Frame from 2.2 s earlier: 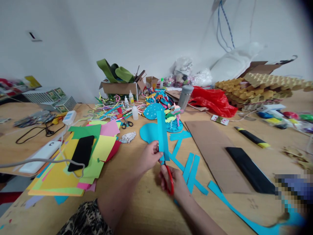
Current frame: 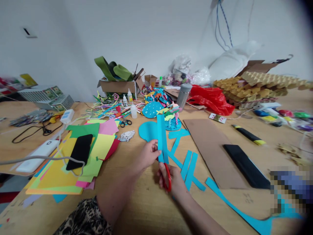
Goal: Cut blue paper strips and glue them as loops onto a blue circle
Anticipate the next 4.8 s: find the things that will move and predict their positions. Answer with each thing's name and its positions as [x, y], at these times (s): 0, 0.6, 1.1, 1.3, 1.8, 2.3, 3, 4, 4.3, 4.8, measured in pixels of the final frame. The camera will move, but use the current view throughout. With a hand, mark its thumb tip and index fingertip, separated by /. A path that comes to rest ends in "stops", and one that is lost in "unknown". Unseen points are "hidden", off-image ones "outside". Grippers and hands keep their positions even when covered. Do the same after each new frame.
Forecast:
long blue paper strip: [162, 138] [159, 140] [158, 141] [158, 141] [159, 142] [159, 143] [159, 143] [158, 144] [159, 144] [159, 146]
right hand: [158, 160]/[158, 175] [156, 161]/[156, 176] [152, 167]/[159, 179] [151, 168]/[159, 179] [152, 167]/[161, 179] [152, 168]/[160, 177] [154, 165]/[160, 176] [157, 162]/[159, 176] stops

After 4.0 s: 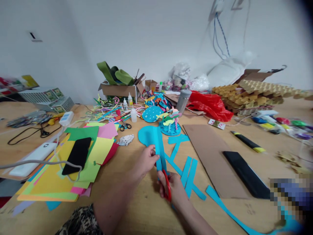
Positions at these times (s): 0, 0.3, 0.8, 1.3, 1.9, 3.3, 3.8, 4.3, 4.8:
long blue paper strip: [157, 149] [159, 149] [159, 152] [158, 155] [159, 155] [159, 158] [159, 160] [160, 160] [160, 162]
right hand: [157, 169]/[158, 183] [158, 168]/[159, 182] [157, 168]/[159, 183] [156, 168]/[159, 183] [156, 169]/[161, 184] [157, 167]/[161, 186] [156, 168]/[162, 185] [156, 167]/[162, 182] [157, 168]/[165, 183]

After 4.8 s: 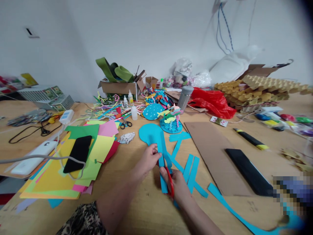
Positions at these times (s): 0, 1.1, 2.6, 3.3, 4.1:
long blue paper strip: [161, 160] [161, 162] [160, 166] [161, 167] [160, 170]

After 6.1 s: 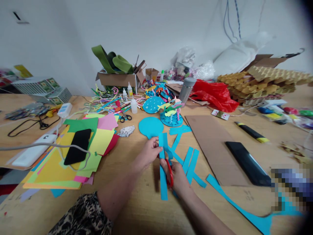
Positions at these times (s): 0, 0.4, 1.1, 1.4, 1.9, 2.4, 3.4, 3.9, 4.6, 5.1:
long blue paper strip: [163, 166] [162, 167] [162, 169] [163, 170] [162, 171] [162, 173] [162, 175] stops

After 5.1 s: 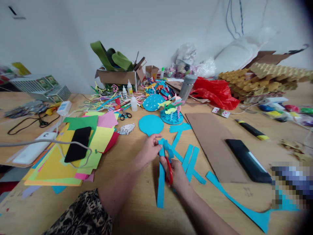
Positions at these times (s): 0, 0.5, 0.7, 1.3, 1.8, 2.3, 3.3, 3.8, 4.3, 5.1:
red-handled scissors: [169, 169] [169, 169] [169, 169] [169, 169] [169, 168] [170, 169] [171, 178] [176, 223] [167, 218] [167, 218]
long blue paper strip: [161, 174] [162, 175] [161, 176] [161, 177] [161, 179] [161, 180] [157, 174] [151, 173] [151, 158] [157, 167]
long thin blue paper strip: [186, 163] [186, 163] [186, 163] [186, 163] [186, 163] [186, 163] [186, 163] [186, 163] [186, 163] [181, 159]
blue paper strip: [186, 161] [186, 161] [186, 161] [186, 161] [186, 161] [186, 161] [186, 161] [186, 161] [186, 161] [182, 171]
blue paper strip: [192, 164] [192, 164] [192, 164] [192, 164] [192, 164] [192, 164] [192, 164] [192, 164] [192, 164] [189, 172]
left hand: [162, 146]/[163, 137] [162, 147]/[164, 137] [161, 146]/[163, 137] [161, 147]/[164, 136] [161, 146]/[164, 136] [163, 147]/[165, 137] [155, 143]/[157, 135] [154, 143]/[155, 138] [149, 132]/[150, 128] [163, 156]/[161, 140]
right hand: [158, 156]/[166, 171] [158, 155]/[166, 170] [158, 155]/[165, 171] [158, 156]/[166, 171] [159, 156]/[166, 170] [159, 155]/[166, 171] [154, 172]/[170, 184] [176, 217]/[179, 225] [164, 188]/[161, 177] [181, 161]/[191, 159]

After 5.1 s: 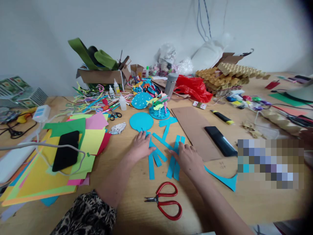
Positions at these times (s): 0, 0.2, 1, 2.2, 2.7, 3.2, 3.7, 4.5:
long blue paper strip: [151, 160] [153, 166] [152, 167] [152, 166] [162, 166] [163, 166] [162, 166] [162, 168]
narrow blue paper strip: [156, 154] [160, 162] [162, 165] [163, 166] hidden hidden hidden hidden
long thin blue paper strip: [171, 148] [171, 148] [168, 156] hidden hidden hidden hidden hidden
blue paper strip: [173, 158] [172, 158] [166, 162] [169, 165] hidden hidden hidden hidden
blue paper strip: [179, 158] [177, 158] [174, 166] [176, 170] [176, 161] [177, 159] hidden hidden
left hand: [155, 149]/[152, 135] [159, 158]/[157, 139] [159, 152]/[159, 140] [158, 146]/[160, 138] [158, 139]/[157, 135] [155, 136]/[154, 132] [152, 134]/[152, 130] [149, 131]/[150, 129]
right hand: [172, 150]/[179, 147] [171, 155]/[174, 148] [164, 130]/[169, 136] [167, 154]/[168, 152] [158, 160]/[167, 142] [160, 156]/[172, 139] [168, 158]/[164, 143] [161, 161]/[159, 144]

